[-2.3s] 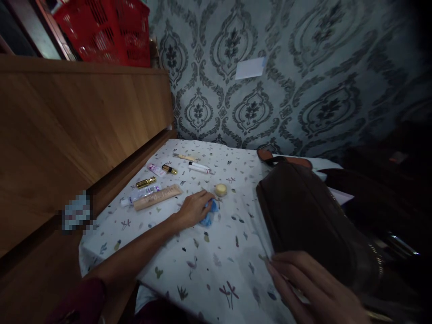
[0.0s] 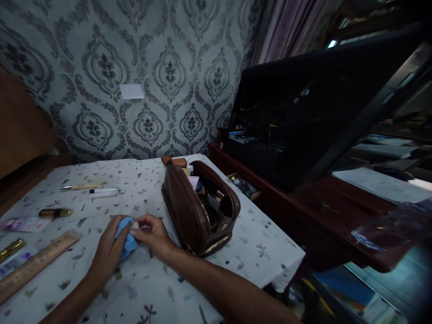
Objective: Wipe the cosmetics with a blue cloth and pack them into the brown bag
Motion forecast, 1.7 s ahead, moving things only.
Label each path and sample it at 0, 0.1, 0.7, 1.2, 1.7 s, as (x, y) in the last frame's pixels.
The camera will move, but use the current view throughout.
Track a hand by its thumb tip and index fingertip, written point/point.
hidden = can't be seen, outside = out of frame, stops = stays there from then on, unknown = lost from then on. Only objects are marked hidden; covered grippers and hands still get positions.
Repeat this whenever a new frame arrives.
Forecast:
small round cream-colored jar: (134, 227) (133, 227) (132, 226) (141, 218) (138, 232)
left hand: (131, 221)/(132, 225) (131, 218)/(130, 224) (129, 229)/(123, 219) (125, 227)/(124, 218) (132, 236)/(135, 227)
right hand: (127, 235)/(135, 225) (126, 235)/(133, 224) (126, 235)/(135, 217) (132, 228)/(140, 211) (132, 242)/(130, 231)

